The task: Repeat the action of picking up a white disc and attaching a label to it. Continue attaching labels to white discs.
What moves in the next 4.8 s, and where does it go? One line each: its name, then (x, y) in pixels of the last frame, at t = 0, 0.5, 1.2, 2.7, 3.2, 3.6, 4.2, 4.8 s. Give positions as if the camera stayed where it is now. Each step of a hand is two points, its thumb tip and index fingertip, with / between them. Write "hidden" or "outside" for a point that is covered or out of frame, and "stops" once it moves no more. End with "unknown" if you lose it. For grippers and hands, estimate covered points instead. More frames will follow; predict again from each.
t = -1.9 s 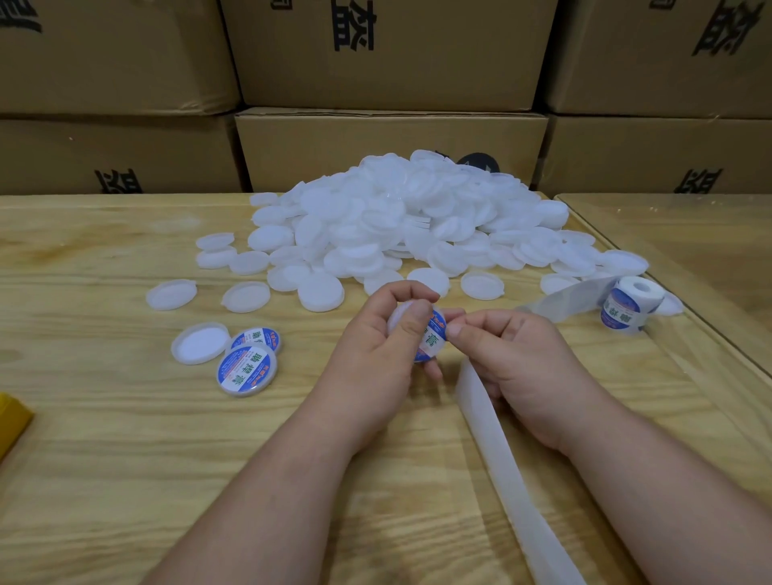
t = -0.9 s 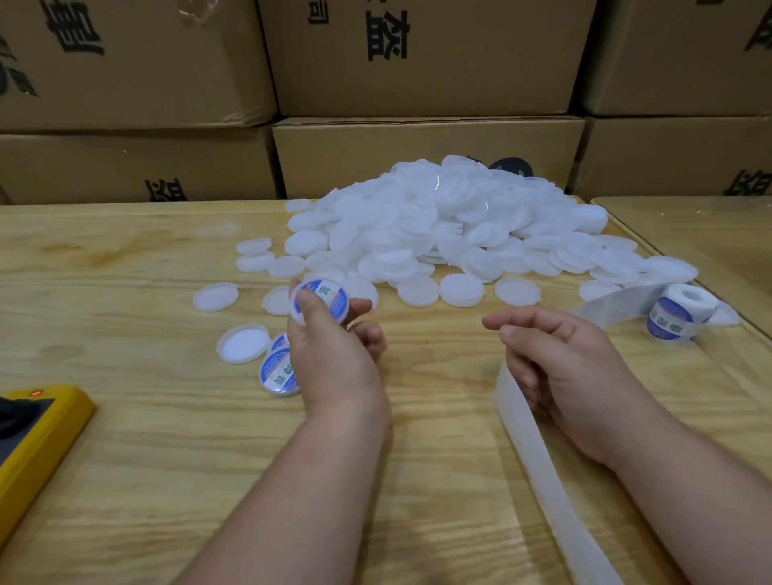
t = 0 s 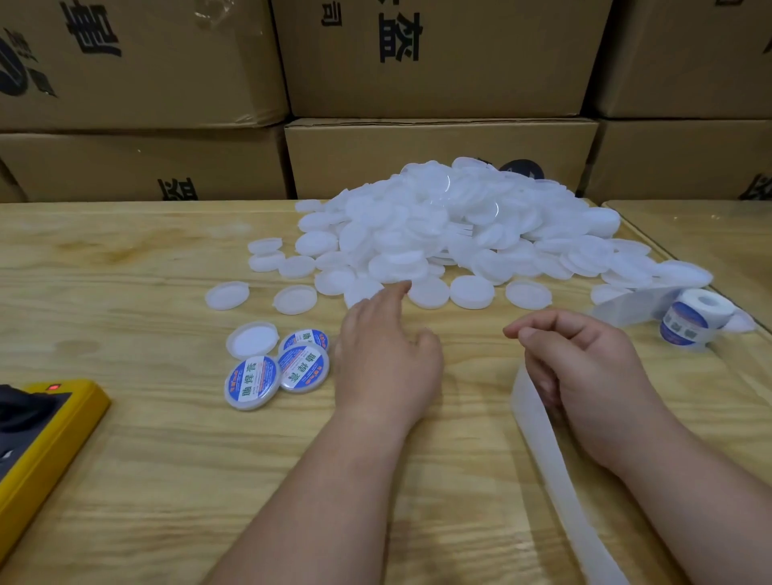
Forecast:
white plastic disc: (363, 293) (403, 313) (427, 326) (438, 343) (448, 349) (446, 334) (418, 322) (453, 351)
white plastic disc: hidden hidden hidden (501, 324) (515, 315) stops
left hand: (419, 328)/(409, 278) (423, 341)/(411, 295) (428, 322)/(412, 288) (438, 320)/(434, 314) (458, 354)/(457, 300) (493, 325)/(472, 326) (432, 323)/(458, 306) (440, 318)/(472, 286)
right hand: (521, 333)/(509, 338) (515, 334)/(504, 337) (495, 357)/(501, 355) (504, 361)/(517, 375) (510, 364)/(510, 371) (496, 354)/(503, 363) (511, 343)/(519, 344) (512, 329)/(519, 330)

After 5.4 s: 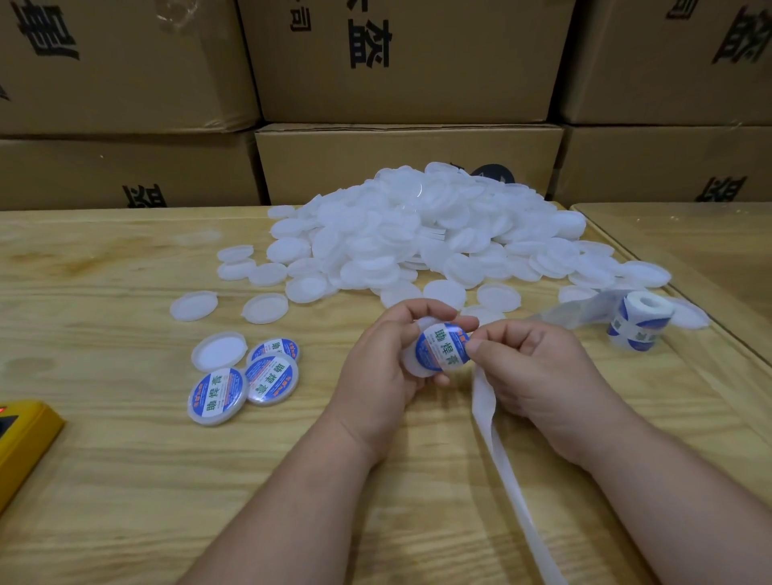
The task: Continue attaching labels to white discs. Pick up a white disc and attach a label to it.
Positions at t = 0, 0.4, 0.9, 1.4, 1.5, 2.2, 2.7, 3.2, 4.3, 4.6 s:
white plastic disc: (425, 347) (433, 348) (424, 330) (393, 319) (376, 310) (247, 367) stops
white plastic disc: (481, 317) (481, 317) (481, 317) (481, 317) (481, 317) (481, 317) (481, 317) (471, 362) (441, 366) (413, 348)
white label backing strip: (498, 452) (497, 453) (498, 454) (513, 452) (517, 451) (544, 446) (541, 454) (533, 462) (529, 482) (521, 472)
left hand: (418, 332)/(452, 319) (432, 340)/(460, 323) (437, 340)/(431, 294) (359, 276)/(415, 283) (351, 279)/(400, 288) (297, 301)/(331, 296) (498, 381)/(501, 314) (480, 370)/(473, 379) (471, 354)/(469, 333) (429, 349)/(453, 330)
right hand: (466, 344)/(467, 357) (463, 349)/(460, 363) (468, 340)/(447, 332) (488, 335)/(470, 330) (501, 330)/(484, 326) (535, 324)/(514, 314) (510, 327)/(499, 334) (490, 340)/(507, 354) (470, 358)/(466, 361) (494, 358)/(485, 334)

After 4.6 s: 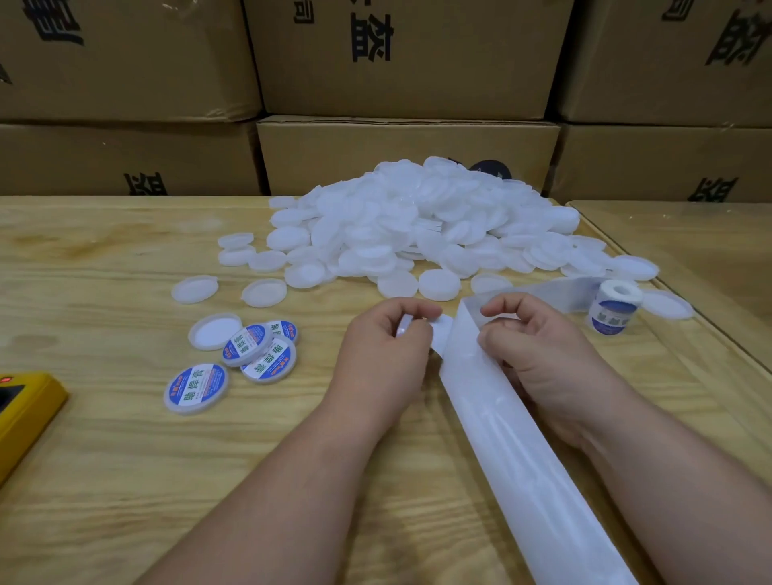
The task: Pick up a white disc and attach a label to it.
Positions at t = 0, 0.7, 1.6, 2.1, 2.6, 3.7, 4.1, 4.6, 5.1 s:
white plastic disc: (407, 326) hidden (408, 336) (418, 331) (423, 334) (402, 316) (385, 340) (254, 369) (254, 369)
white plastic disc: (264, 292) (264, 292) (264, 292) (264, 292) (264, 292) (264, 292) (264, 292) (264, 292) (294, 287)
white label backing strip: (507, 446) (515, 448) (526, 446) (515, 450) (515, 450) (515, 450) (520, 454) (518, 432) (515, 431)
left hand: (422, 330)/(446, 312) (410, 318)/(435, 306) (398, 313)/(407, 302) (401, 312)/(441, 296) (415, 330)/(446, 301) (442, 310)/(415, 286) (392, 270)/(385, 307) (267, 274)/(260, 265) (307, 294)/(288, 272)
right hand: (485, 341)/(477, 318) (468, 325)/(467, 303) (487, 307)/(489, 320) (461, 327)/(461, 338) (453, 332)/(447, 339) (474, 323)/(467, 278) (510, 317)/(496, 294) stops

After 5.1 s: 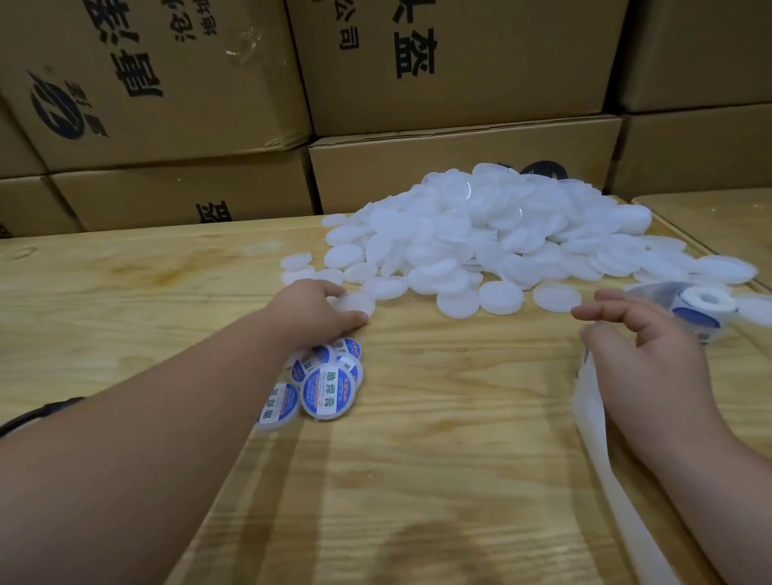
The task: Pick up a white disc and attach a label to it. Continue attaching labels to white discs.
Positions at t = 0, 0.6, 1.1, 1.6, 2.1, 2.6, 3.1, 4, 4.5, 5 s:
white plastic disc: (353, 305) (436, 304) (445, 338) (489, 370) (454, 344) (453, 345) (474, 365) (487, 355) (491, 356) (469, 339)
white label backing strip: (598, 458) (618, 472) (595, 472) (594, 483) (606, 479) (605, 488) stops
left hand: (367, 312)/(346, 290) (423, 282)/(439, 256) (459, 331)/(466, 315) (549, 384)/(535, 358) (482, 339)/(490, 318) (486, 338)/(504, 330) (495, 324)/(514, 314) (473, 342)/(500, 320) (476, 347)/(506, 326) (493, 343)/(476, 302)
right hand: (588, 327)/(571, 313) (607, 316)/(624, 353) (557, 349)/(571, 376) (521, 353)/(523, 383) (557, 369)/(536, 337) (537, 350)/(530, 325) (532, 346)/(543, 348) (518, 357)/(520, 376) (520, 359)/(520, 376) (529, 354)/(499, 349)

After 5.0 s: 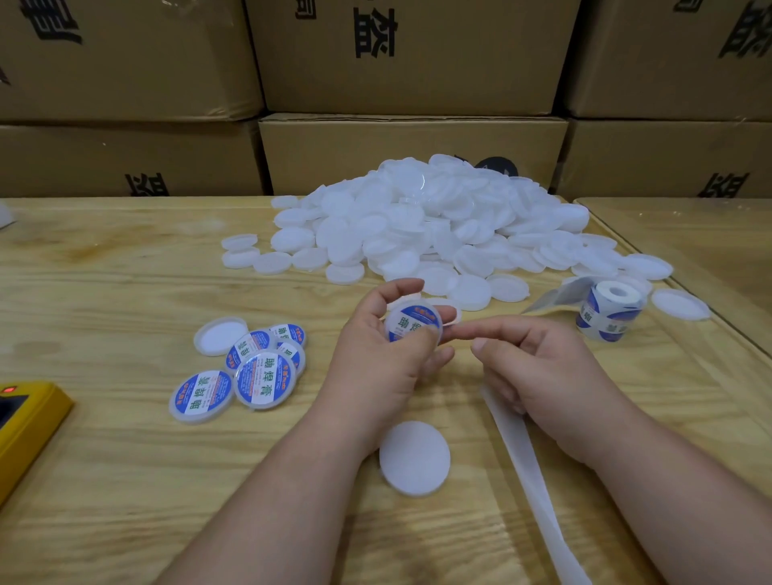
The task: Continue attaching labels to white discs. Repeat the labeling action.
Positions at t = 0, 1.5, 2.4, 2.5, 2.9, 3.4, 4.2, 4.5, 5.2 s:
white plastic disc: (414, 323) (107, 391) stops
white plastic disc: (415, 457) (415, 457) (455, 407) (459, 385) (538, 438) (539, 441) (473, 375) (458, 355) (440, 343)
white label backing strip: (522, 456) (522, 456) (522, 456) (522, 456) (522, 456) (589, 471) (571, 458) (567, 457) (521, 453)
left hand: (439, 329)/(424, 288) (319, 276)/(377, 278) (391, 293)/(417, 298) (423, 297)/(437, 308) (447, 326)/(452, 323) (559, 479)/(553, 409) (495, 389)/(498, 330) (472, 358)/(487, 329) (493, 353)/(484, 330)
right hand: (473, 340)/(444, 335) (445, 556)/(410, 422) (437, 438)/(437, 384) (439, 415)/(443, 365) (464, 341)/(485, 289) (546, 305)/(554, 301) (520, 332)/(549, 335) (534, 344)/(539, 361) (491, 340)/(477, 360)

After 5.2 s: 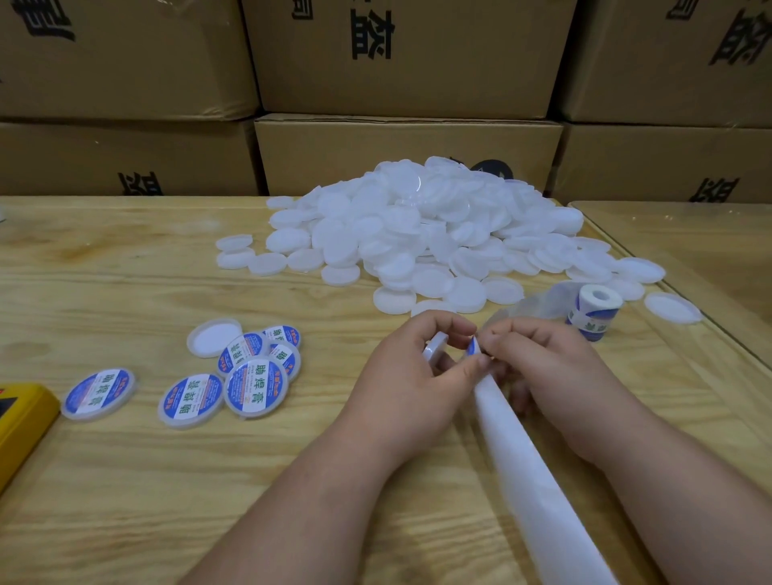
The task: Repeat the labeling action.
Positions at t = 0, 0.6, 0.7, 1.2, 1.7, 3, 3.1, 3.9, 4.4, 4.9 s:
white plastic disc: (435, 346) (430, 346) (430, 347) (399, 332) (409, 334) (437, 346) (437, 346) (413, 326) (402, 324) (325, 304)
white label backing strip: (516, 456) (536, 461) (554, 460) (550, 449) (527, 464) (527, 464) (527, 464) (527, 464) (539, 457) (539, 449)
left hand: (488, 355)/(479, 333) (472, 341)/(469, 326) (475, 341)/(469, 328) (431, 329)/(443, 316) (442, 328)/(462, 327) (424, 337)/(454, 314) (425, 337)/(457, 313) (430, 333)/(431, 295) (367, 277)/(407, 296) (341, 290)/(371, 290)
right hand: (486, 343)/(473, 362) (472, 390)/(450, 369) (483, 387)/(451, 369) (524, 370)/(498, 344) (478, 333)/(481, 319) (494, 335)/(459, 349) (486, 334)/(454, 350) (484, 377)/(421, 329) (532, 311)/(517, 300) (533, 315)/(519, 307)

